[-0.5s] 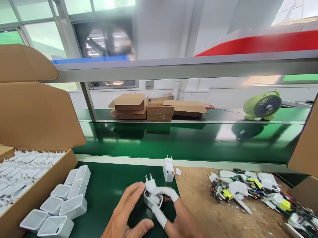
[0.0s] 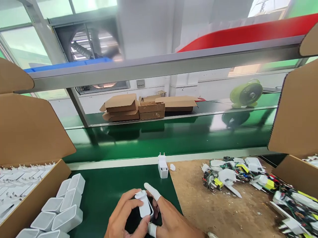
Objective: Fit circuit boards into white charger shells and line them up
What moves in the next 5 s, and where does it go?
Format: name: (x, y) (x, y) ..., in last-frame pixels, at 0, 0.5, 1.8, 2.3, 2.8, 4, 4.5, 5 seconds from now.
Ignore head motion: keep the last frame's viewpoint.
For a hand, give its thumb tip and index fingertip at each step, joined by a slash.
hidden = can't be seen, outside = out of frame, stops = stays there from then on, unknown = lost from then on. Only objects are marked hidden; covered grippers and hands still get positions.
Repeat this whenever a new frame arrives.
white charger with plug cap: (145, 206) (144, 203) (156, 172) stops
white charger shell: (53, 235) hidden hidden hidden hidden (136, 218) stops
circuit board with wired plug cap: hidden hidden hidden hidden hidden (200, 229) (193, 223) (194, 220)
circuit board with wired plug cap: hidden hidden hidden hidden hidden (217, 233) (207, 227) (208, 224)
right hand: (150, 227)/(144, 188) (152, 228)/(144, 196) (166, 189)/(161, 172) (220, 201)/(201, 179) (245, 210)/(217, 195) outside/(207, 214) unknown

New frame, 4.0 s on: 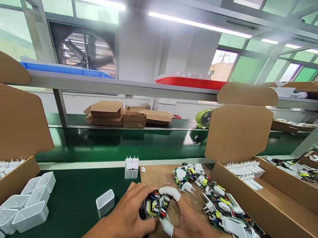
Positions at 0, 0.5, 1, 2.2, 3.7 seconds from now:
circuit board with wired plug cap: (152, 204) (148, 201) (149, 198) (146, 209) (137, 225)
circuit board with wired plug cap: (162, 205) (156, 201) (156, 200) (158, 214) (156, 219)
left hand: (152, 218)/(160, 192) (149, 207)/(154, 187) (148, 203)/(154, 188) (155, 212)/(154, 208) (149, 224)/(154, 209)

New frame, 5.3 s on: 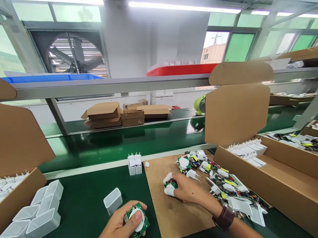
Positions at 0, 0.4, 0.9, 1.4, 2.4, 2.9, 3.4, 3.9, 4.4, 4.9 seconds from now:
white charger shell: (113, 201) (113, 201) (113, 201) (112, 196) (115, 194) (117, 198) stops
circuit board with wired plug cap: (137, 220) (133, 207) (133, 211) (134, 215) hidden hidden (129, 200) stops
circuit board with wired plug cap: (171, 185) (171, 176) stops
left hand: (140, 204)/(146, 210) (135, 202)/(144, 191) (114, 194)/(116, 177) (115, 203)/(117, 184) (115, 207)/(119, 183) (114, 205)/(120, 183) (115, 203)/(122, 184) stops
right hand: (169, 191)/(167, 186) (133, 212)/(130, 197) unknown

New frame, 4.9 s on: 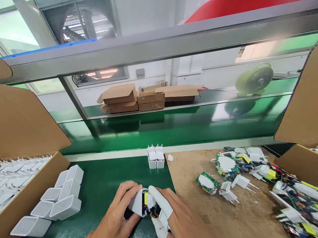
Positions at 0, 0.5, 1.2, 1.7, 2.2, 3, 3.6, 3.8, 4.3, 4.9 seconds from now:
white charger shell: (138, 202) (137, 202) (133, 199) (132, 197) (133, 202) (136, 200) (137, 200) (137, 199) (138, 196) (140, 195)
circuit board with wired plug cap: (150, 202) (148, 202) (131, 197) (130, 197) (132, 201) (135, 200) hidden hidden hidden hidden
left hand: (136, 206)/(142, 188) (136, 205)/(142, 188) (137, 206)/(139, 195) (138, 221)/(136, 178) (130, 199)/(132, 177) (132, 203)/(133, 184) (135, 201)/(133, 180) (135, 193)/(137, 180) (139, 193)/(138, 175) (133, 198)/(141, 184)
right hand: (170, 223)/(150, 197) (171, 225)/(154, 214) (154, 208)/(140, 191) (139, 209)/(124, 204) (143, 210)/(128, 201) (145, 211)/(132, 204) (159, 217)/(145, 206) (154, 215)/(144, 212) (154, 211)/(137, 190) (160, 211)/(142, 202)

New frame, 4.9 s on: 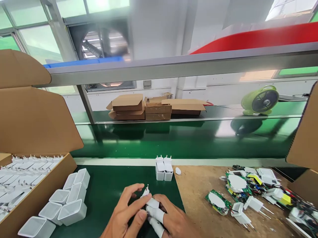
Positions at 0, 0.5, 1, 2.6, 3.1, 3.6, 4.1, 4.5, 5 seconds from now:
white charger shell: (149, 208) (147, 209) (150, 210) (152, 170) stops
white charger shell: (72, 212) (72, 212) (72, 212) (72, 212) (76, 213) (140, 208) (141, 212) (139, 207) (139, 207)
circuit board with wired plug cap: hidden (148, 207) (150, 210) (152, 170) stops
circuit board with wired plug cap: (218, 202) (218, 202) (218, 202) (218, 202) (218, 202) (218, 202) (188, 208) (163, 201) (164, 206)
left hand: (141, 210)/(150, 195) (149, 225)/(144, 196) (149, 225)/(142, 191) (146, 183)/(149, 170) (83, 214)/(80, 216) (148, 222)/(146, 205) (142, 228)/(146, 203) (140, 223)/(142, 186) (140, 228)/(140, 184)
right hand: (167, 227)/(148, 215) (162, 226)/(146, 209) (156, 200)/(146, 201) (152, 217)/(153, 221) unknown

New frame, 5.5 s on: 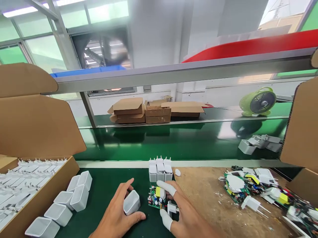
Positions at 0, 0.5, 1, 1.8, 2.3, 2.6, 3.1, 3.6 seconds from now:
white charger shell: (131, 202) (139, 207) (138, 208) (139, 209) (139, 209) (140, 210) stops
circuit board with wired plug cap: (157, 197) (151, 204) (147, 209) (148, 209) stops
left hand: (140, 213)/(133, 180) (143, 218)/(144, 191) (137, 209)/(145, 189) (137, 211)/(145, 192) (139, 211)/(145, 193) (141, 213)/(146, 193) (142, 216)/(148, 196) (141, 213)/(146, 195)
right hand: (168, 212)/(157, 185) (166, 225)/(151, 196) (167, 234)/(146, 201) outside/(153, 211) (168, 237)/(149, 207) outside/(149, 211) (162, 229)/(146, 201) (166, 232)/(142, 201)

